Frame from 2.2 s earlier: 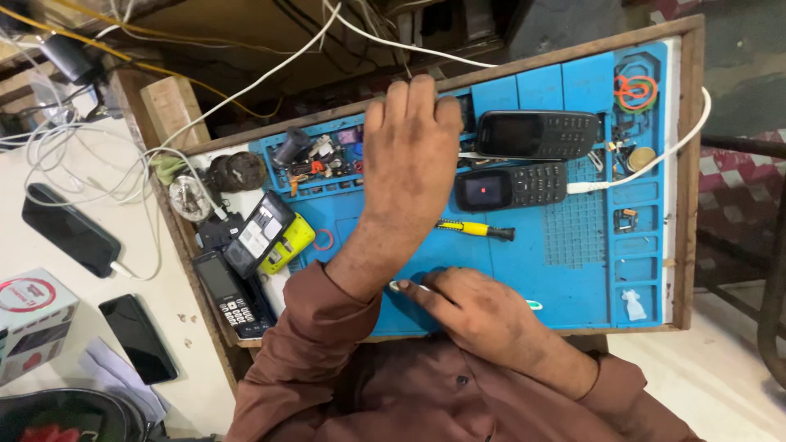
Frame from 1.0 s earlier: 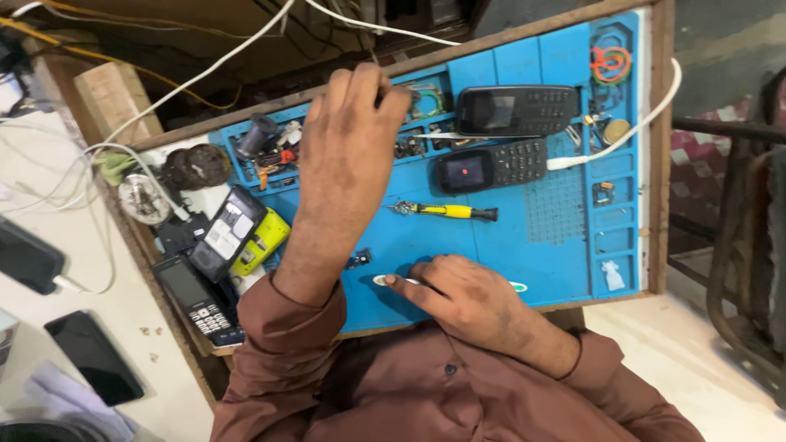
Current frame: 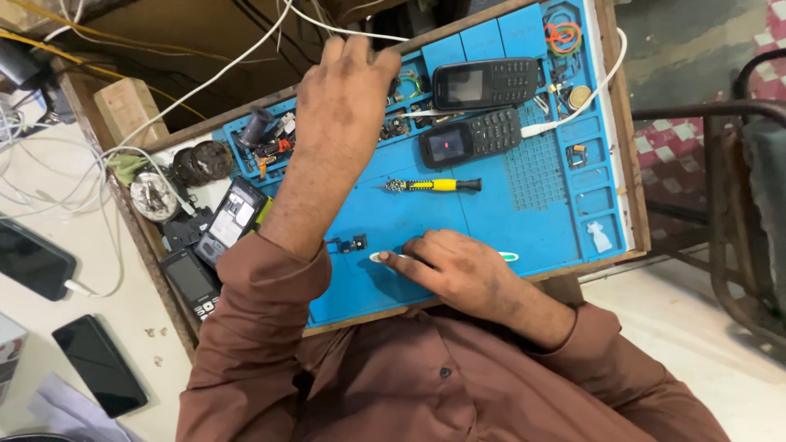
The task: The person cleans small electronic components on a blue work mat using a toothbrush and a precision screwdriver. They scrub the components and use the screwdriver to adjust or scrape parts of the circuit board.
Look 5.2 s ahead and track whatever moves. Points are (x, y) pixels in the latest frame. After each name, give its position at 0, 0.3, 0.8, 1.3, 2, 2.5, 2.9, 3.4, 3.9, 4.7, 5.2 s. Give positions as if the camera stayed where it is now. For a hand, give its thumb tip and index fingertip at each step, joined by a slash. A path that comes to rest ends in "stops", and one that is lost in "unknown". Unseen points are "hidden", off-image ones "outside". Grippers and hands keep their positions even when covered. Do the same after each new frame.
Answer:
white and green toothbrush: (443, 257) (442, 255) (442, 267) (444, 260) (448, 254) (444, 251) (509, 242) (683, 196) (682, 206) (433, 250) (436, 238)
black phone speaker module: hidden hidden hidden hidden (343, 119) (345, 252) (356, 268) (348, 267) (354, 267) (337, 262) (346, 256)
angular black plastic cover: hidden hidden hidden hidden hidden (363, 255) (385, 265) (378, 266) (379, 269) (361, 263) (368, 256)
left hand: (379, 78)/(384, 67) (378, 73)/(380, 64) (379, 76)/(382, 69) (373, 84)/(367, 65) (352, 121)/(342, 106) (353, 257)/(348, 245) (374, 270)/(365, 256) (365, 265)/(362, 252) (364, 265)/(360, 248) (343, 259)/(342, 245) (354, 259)/(351, 244)
right hand: (405, 308)/(378, 256) (408, 283)/(377, 254) (414, 284)/(376, 265) (421, 275)/(376, 261) (414, 263)/(380, 252) (401, 258)/(376, 248) (469, 227)/(465, 219) (647, 139)/(717, 116) (654, 153)/(662, 161) (400, 259)/(370, 228) (410, 241)/(383, 216)

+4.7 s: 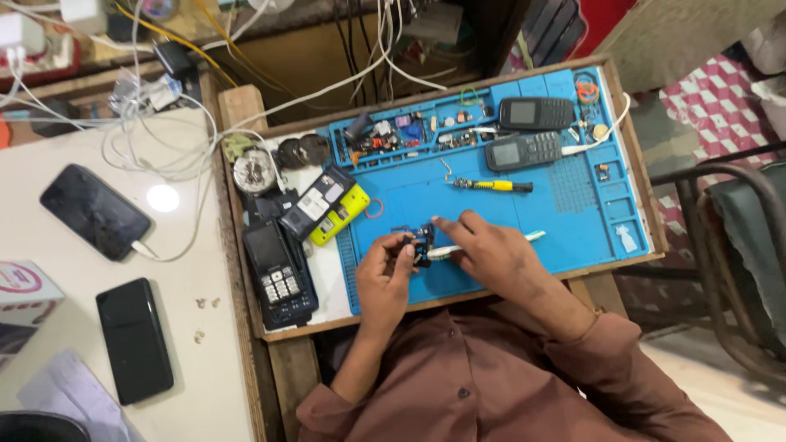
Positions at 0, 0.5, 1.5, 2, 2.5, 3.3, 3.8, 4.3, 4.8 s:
white and green toothbrush: (486, 244) (491, 232) (534, 231) (532, 228) (507, 257) (528, 234) stops
black phone speaker module: (403, 250) (409, 249) (414, 259) (400, 252) (505, 269) (512, 253) stops
angular black plastic cover: (422, 254) (427, 252) (442, 251) stops
left hand: (410, 247)/(409, 237) (416, 252)/(414, 240) (429, 255)/(426, 243) (397, 248)/(397, 243) (448, 269)/(446, 261) (412, 266)/(409, 257) (419, 268)/(411, 258) stops
right hand: (455, 255)/(436, 222) (467, 238)/(449, 211) (531, 235)/(516, 218) (537, 228)/(525, 212) (488, 277)/(493, 255) (514, 235)/(513, 234) stops

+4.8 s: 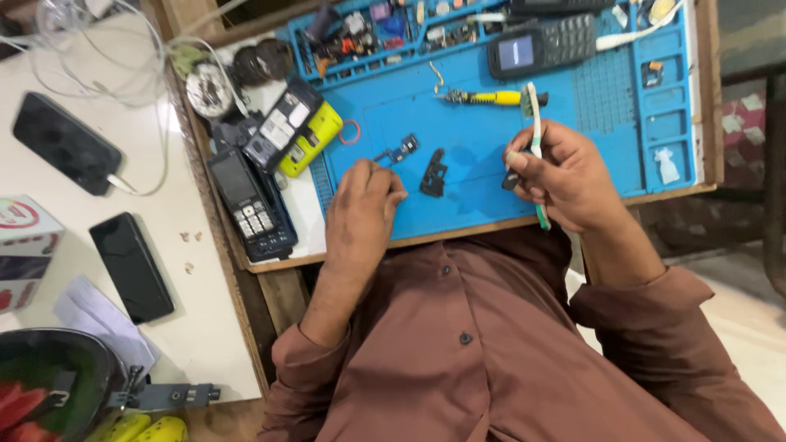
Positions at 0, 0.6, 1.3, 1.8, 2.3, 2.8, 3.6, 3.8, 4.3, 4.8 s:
white and green toothbrush: (537, 155) (537, 156) (536, 160) (536, 154) (532, 150) (545, 153) (548, 154) (553, 152) (535, 154) (533, 159)
black phone speaker module: (511, 179) (510, 177) (510, 182) (511, 180) (507, 176) (522, 180) (529, 177) (531, 178) (489, 160) (491, 159)
angular black plastic cover: (434, 174) (434, 174) (434, 174) (434, 174) (434, 174) (434, 174) (434, 174) (434, 174) (450, 171) (437, 169)
small blue circuit board: (398, 151) (398, 151) (398, 151) (398, 151) (398, 151) (407, 148) (386, 139) (390, 133) (399, 136) (399, 136)
left hand: (405, 196)/(394, 184) (407, 193)/(396, 188) (391, 172)/(381, 161) outside (394, 19)/(378, 34) (399, 174)/(386, 148) (380, 155)/(370, 135) (386, 156)/(375, 137) (462, 205)/(444, 170) (426, 165)/(420, 156)
right hand: (519, 156)/(518, 152) (516, 158)/(514, 154) (513, 162)/(511, 158) (511, 162)/(511, 158) (507, 162)/(506, 156) (527, 156)/(522, 149) (530, 153)/(521, 149) (529, 154)/(522, 151) (500, 148)/(502, 138) (501, 151)/(500, 139)

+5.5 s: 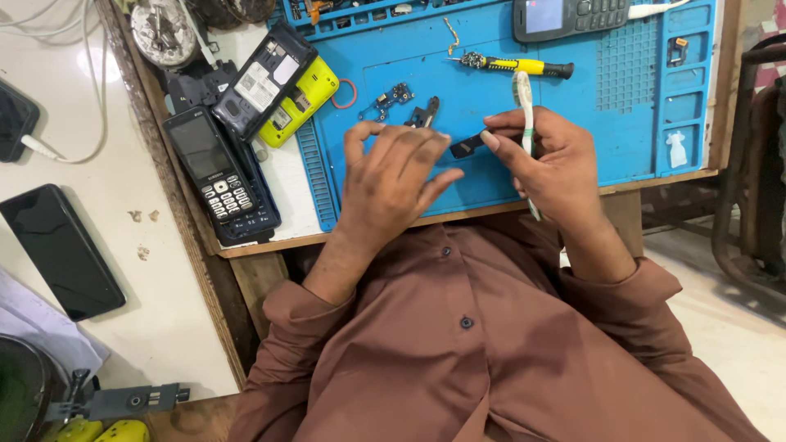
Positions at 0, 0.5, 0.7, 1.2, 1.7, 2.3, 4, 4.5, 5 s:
white and green toothbrush: (528, 144) (532, 134) (511, 137) (523, 170) (555, 148) (574, 126) hidden hidden outside
right hand: (490, 138)/(492, 126) (508, 125)/(521, 91) (495, 143)/(501, 98) (513, 168)/(491, 153) (539, 144)/(523, 132) (550, 113)/(540, 89) unknown

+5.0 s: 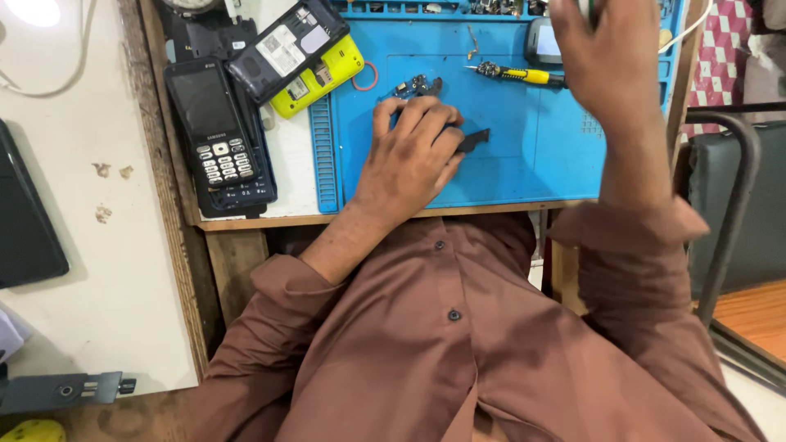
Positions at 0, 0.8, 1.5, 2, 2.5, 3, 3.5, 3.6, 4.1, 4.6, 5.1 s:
white and green toothbrush: (587, 10) (512, 193) (526, 172) (510, 176) (518, 176) (541, 167) (527, 169) (519, 173) (516, 182) (519, 183) (534, 175)
left hand: (457, 158)/(456, 136) (461, 153)/(460, 140) (459, 153)/(458, 147) (459, 159)/(452, 147) (461, 156)/(453, 146) (463, 156)/(454, 145) (468, 154)/(464, 132) (469, 153)/(464, 133) (466, 155)/(462, 134) (465, 156)/(460, 138) (475, 157)/(467, 136)
right hand: (563, 27)/(580, 15) (502, 182)/(484, 138) (514, 168)/(489, 125) (503, 170)/(481, 130) (509, 166)/(490, 129) (516, 160)/(503, 135) (510, 163)/(490, 137) (512, 161)/(491, 134) (511, 168)/(487, 142) (512, 169)/(492, 139) (517, 167)/(500, 136)

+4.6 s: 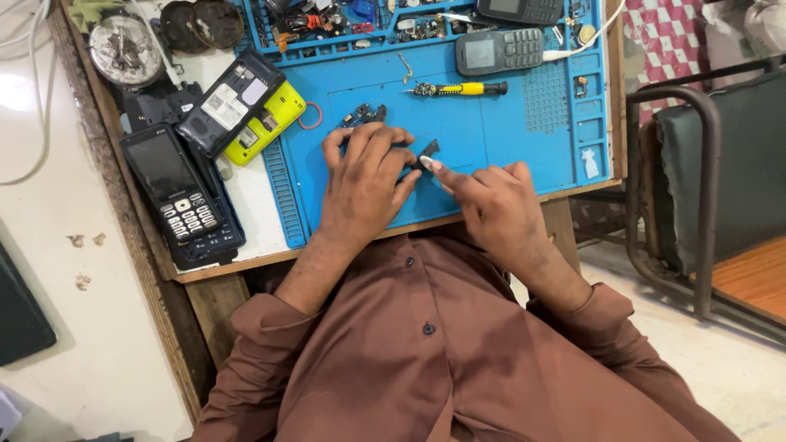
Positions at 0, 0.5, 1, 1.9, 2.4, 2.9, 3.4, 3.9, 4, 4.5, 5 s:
white and green toothbrush: (469, 195) (482, 186) (488, 184) (474, 192) (489, 171) (503, 167) (529, 144) (527, 135) (523, 131) (516, 120) (539, 126)
black phone speaker module: (424, 155) (422, 162) (420, 167) (444, 146) (438, 149) (437, 151) (433, 156) (434, 155) (436, 159) (429, 173) (430, 167)
left hand: (416, 178)/(407, 164) (424, 178)/(411, 161) (418, 179)/(409, 168) (422, 186)/(416, 160) (428, 193)/(430, 165) (426, 190)/(428, 165) (425, 192)/(427, 169) (425, 187)/(430, 168) (424, 185)/(427, 158) (428, 189)/(429, 153) (431, 190)/(427, 140)
right hand: (461, 183)/(436, 159) (465, 181)/(441, 156) (475, 177)/(449, 146) (458, 187)/(439, 163) (469, 167)/(456, 152) (485, 160)/(472, 148) (506, 140)/(500, 122) (501, 141)/(498, 112) (502, 136)/(499, 114) (507, 111)/(517, 90) (459, 103)/(462, 84)

